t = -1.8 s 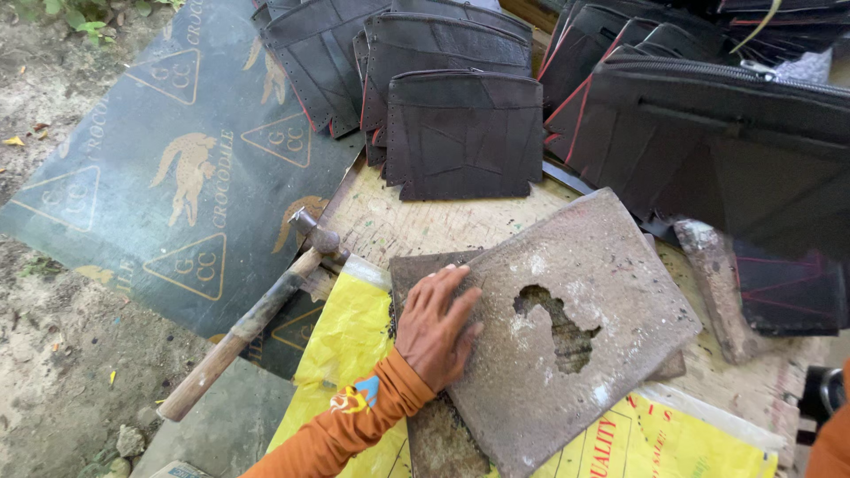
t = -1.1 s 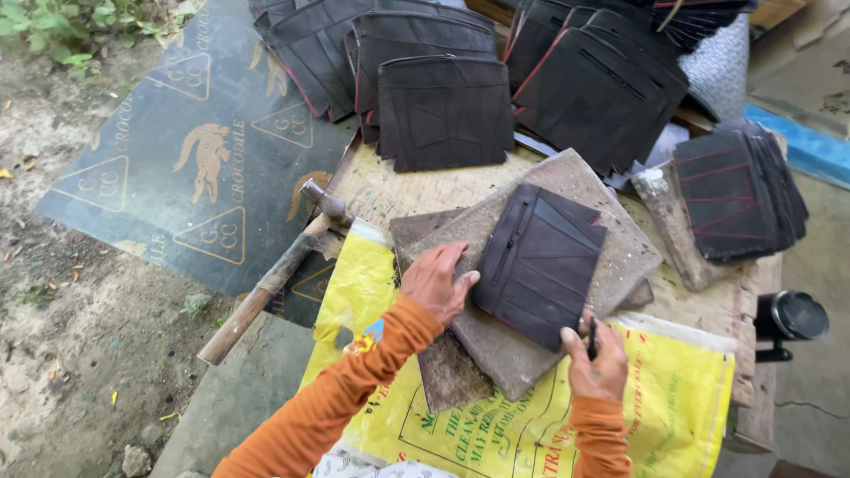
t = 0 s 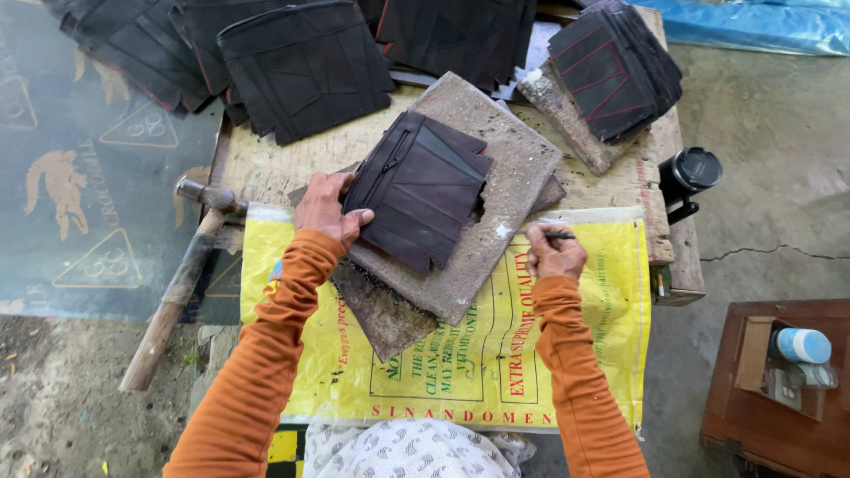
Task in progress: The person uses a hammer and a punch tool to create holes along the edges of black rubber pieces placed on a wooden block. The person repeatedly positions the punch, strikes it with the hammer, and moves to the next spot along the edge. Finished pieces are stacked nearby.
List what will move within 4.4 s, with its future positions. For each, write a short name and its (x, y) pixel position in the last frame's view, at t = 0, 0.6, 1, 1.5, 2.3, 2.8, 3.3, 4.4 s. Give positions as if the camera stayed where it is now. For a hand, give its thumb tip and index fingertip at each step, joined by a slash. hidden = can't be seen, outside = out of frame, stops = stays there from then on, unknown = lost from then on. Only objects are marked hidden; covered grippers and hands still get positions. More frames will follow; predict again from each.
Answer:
black zippered panel: (417, 191) (413, 200) (407, 205) (406, 205) (403, 214) (402, 202) (405, 192) (383, 207)
ball-peen hammer with wooden handle: (183, 284) (183, 284) (183, 284) (183, 284) (183, 284) (183, 284) (183, 284) (175, 245)
slim metal punch: (555, 238) (516, 233) (493, 233) (538, 222) (510, 221) (427, 214) (402, 207) (365, 220)
left hand: (366, 212)/(351, 176) (363, 219)/(352, 188) (359, 218)/(352, 183) (360, 224)/(351, 189) (364, 220)/(355, 198) (370, 232)/(359, 199) (367, 246)/(356, 201) (211, 241)/(184, 247)
right hand: (532, 226)/(534, 228) (509, 225)/(508, 227) (485, 226)/(486, 231) (530, 212)/(532, 215) (507, 215)/(506, 214) (422, 209)/(422, 211) (401, 200)/(402, 204) (354, 223)/(362, 225)

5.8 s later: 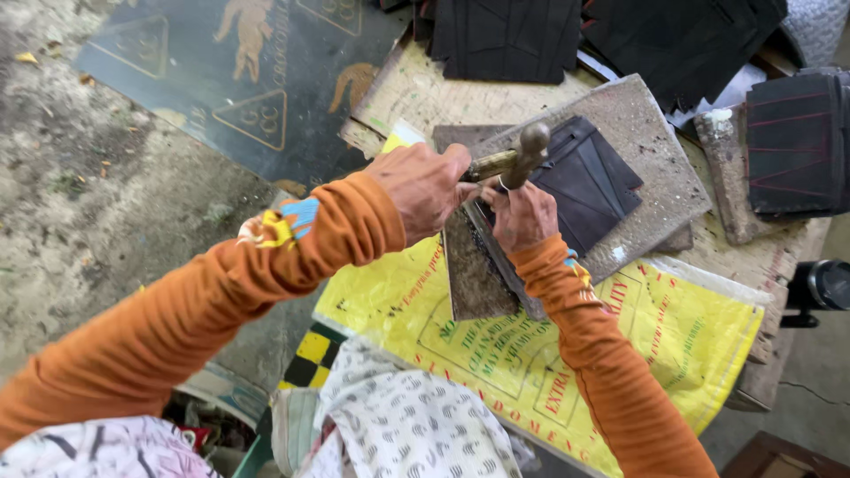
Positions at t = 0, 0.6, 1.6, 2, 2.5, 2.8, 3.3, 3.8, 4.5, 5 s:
ball-peen hammer with wooden handle: (467, 173) (449, 155) (498, 53) (438, 188) (421, 179) (431, 170) (450, 169) (497, 193) (481, 181) (482, 177)
slim metal punch: (497, 191) (505, 192) (502, 193) (518, 201) (514, 207) (523, 219) (516, 212) stops
left hand: (484, 188)/(450, 174) (464, 173)/(434, 164) (497, 131)/(499, 94) (448, 205)/(422, 196) (435, 189)/(411, 183) (444, 188)/(423, 182) (472, 187)/(447, 175) (510, 213)/(479, 200) (489, 203)/(458, 190) (496, 196)/(466, 177)
right hand: (488, 190)/(491, 186) (491, 190)/(497, 196) (486, 192)/(496, 197) (507, 195)/(512, 201) (509, 201)/(510, 210) (518, 210)/(517, 214) (508, 204)/(510, 212) (501, 205)/(502, 208) (508, 207)/(511, 205) (503, 210)/(508, 216)

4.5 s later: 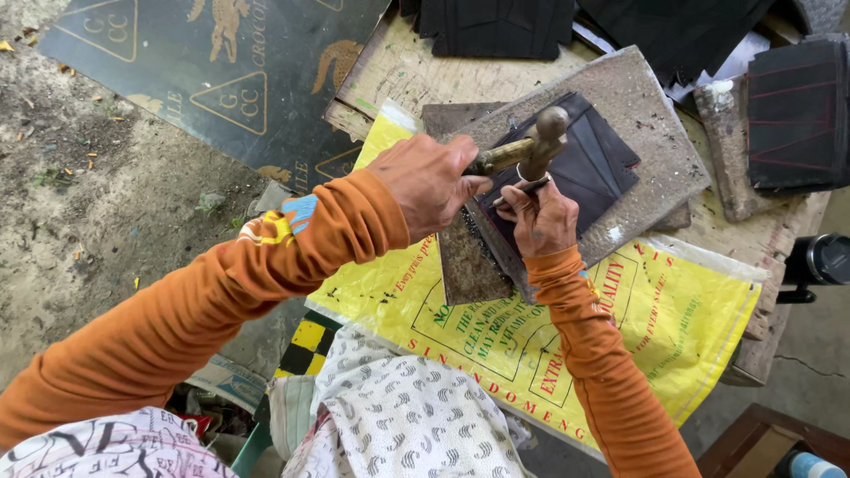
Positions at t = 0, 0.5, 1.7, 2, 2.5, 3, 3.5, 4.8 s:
black zippered panel: (568, 167) (568, 167) (568, 167) (568, 167) (568, 167) (540, 144) (548, 147) (548, 147)
ball-peen hammer with wooden handle: (478, 162) (478, 158) (478, 164) (545, 86) (464, 189) (459, 127) (448, 99) (430, 169)
slim metal punch: (518, 191) (517, 195) (519, 202) (515, 204) (543, 203) (520, 184) (507, 169) (539, 194)
left hand: (487, 186)/(454, 172) (493, 178)/(462, 159) (488, 185)/(460, 170) (562, 131)/(530, 112) (472, 207)/(444, 191) (472, 164)/(448, 132) (472, 117)/(436, 116) (432, 187)/(411, 173)
right hand: (509, 188)/(512, 186) (504, 192)/(509, 197) (507, 197)/(512, 203) (500, 199)/(508, 204) (539, 198)/(536, 200) (513, 174)/(512, 181) (498, 160)/(502, 169) (533, 185)/(531, 189)

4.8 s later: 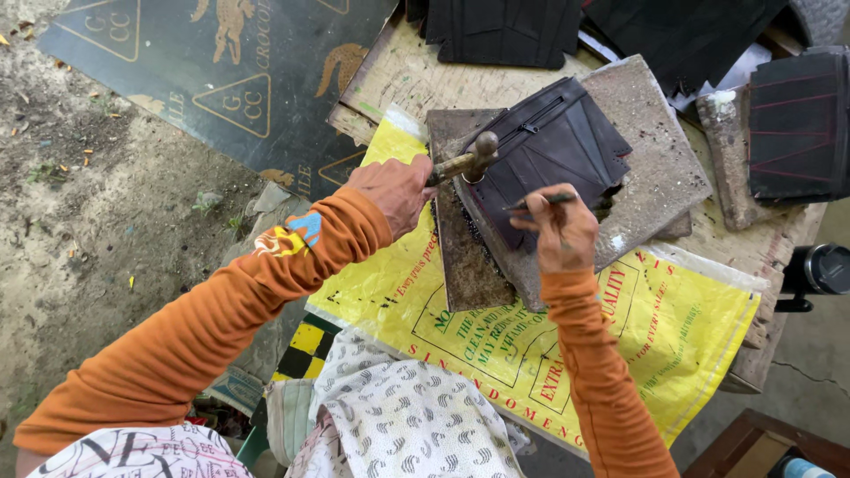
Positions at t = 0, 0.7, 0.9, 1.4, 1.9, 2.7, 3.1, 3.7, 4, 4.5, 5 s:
ball-peen hammer with wooden handle: (433, 174) (456, 148) (461, 151) (523, 132) (482, 172) (526, 128) (487, 184) (473, 164) (516, 146) (487, 182) (474, 171)
slim metal punch: (542, 202) (520, 194) (520, 194) (513, 192) (512, 192) (516, 199) (513, 200) (523, 201) (519, 202) (521, 210) (530, 212)
left hand: (435, 192)/(413, 178) (463, 167)/(437, 155) (466, 172)/(439, 158) (545, 151)/(513, 139) (483, 196)/(456, 179) (558, 157)/(523, 134) (488, 203)/(463, 182) (482, 186)/(451, 167) (550, 174)/(513, 154) (492, 201)/(464, 184) (485, 193)/(465, 174)
right hand: (536, 192)/(534, 196) (513, 186)/(514, 193) (509, 187)/(512, 194) (501, 185)/(508, 194) (503, 189)/(512, 191) (501, 195)/(511, 203) (500, 197)/(506, 195) (511, 195)/(515, 203) (502, 197)/(510, 206) (509, 208)/(513, 211) (520, 206)/(523, 214)

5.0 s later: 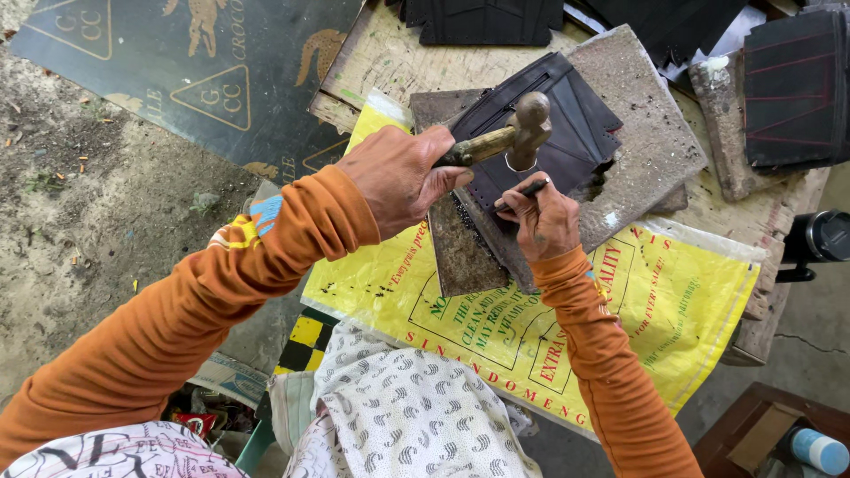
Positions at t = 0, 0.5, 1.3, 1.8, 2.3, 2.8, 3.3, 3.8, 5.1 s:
black zippered panel: (555, 135) (555, 135) (555, 135) (555, 135) (555, 135) (555, 135) (555, 135) (555, 135) (541, 175)
ball-peen hammer with wooden handle: (457, 154) (517, 150) (455, 182) (422, 177) (430, 131) (474, 123) (477, 165) (460, 168) (297, 152)
slim metal punch: (522, 194) (519, 197) (529, 192) (527, 172) (507, 175) (504, 176) (500, 180) (500, 180) (671, 244)
left hand: (469, 176)/(449, 158) (519, 187)/(497, 163) (460, 207)/(432, 193) (425, 192)/(405, 178) (448, 148)/(425, 138) (487, 154)/(460, 143) (488, 180)/(454, 168) (465, 186)/(444, 180) (478, 113)/(493, 93)
right hand: (512, 188)/(515, 197) (501, 195)/(510, 197) (515, 194)/(521, 201) (520, 163)/(519, 169) (498, 170)/(500, 178) (490, 170)/(497, 179) (489, 178)/(496, 176) (487, 178)/(495, 179) (675, 230)/(651, 239)

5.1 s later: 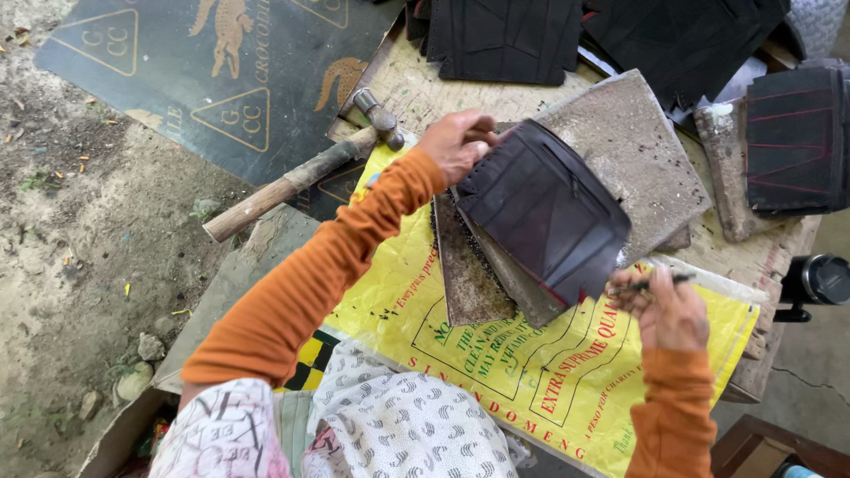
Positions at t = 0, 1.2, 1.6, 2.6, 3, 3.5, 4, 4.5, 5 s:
black zippered panel: (542, 212) (568, 211) (562, 206) (569, 210) stops
ball-peen hammer with wooden handle: (305, 173) (305, 173) (305, 173) (365, 147) (489, 141) (493, 64) (420, 173) (420, 173) (432, 175)
slim metal punch: (656, 281) (535, 198) (517, 186) (502, 187) (504, 180) (506, 181) (508, 183) (508, 189) (510, 189)
left hand: (480, 148)/(494, 131) (478, 181)/(492, 145) (468, 193)/(480, 149) (395, 159)/(366, 148) (507, 168)/(478, 159) (535, 113)/(523, 84) (441, 189)/(411, 181) (442, 185)/(408, 181) (452, 190)/(425, 180)
right hand: (660, 268)/(638, 275) (539, 187)/(532, 192) (517, 178)/(517, 185) (490, 179)/(501, 190) (488, 184)/(498, 188) (485, 183)/(487, 173) (495, 181)/(504, 191) stops

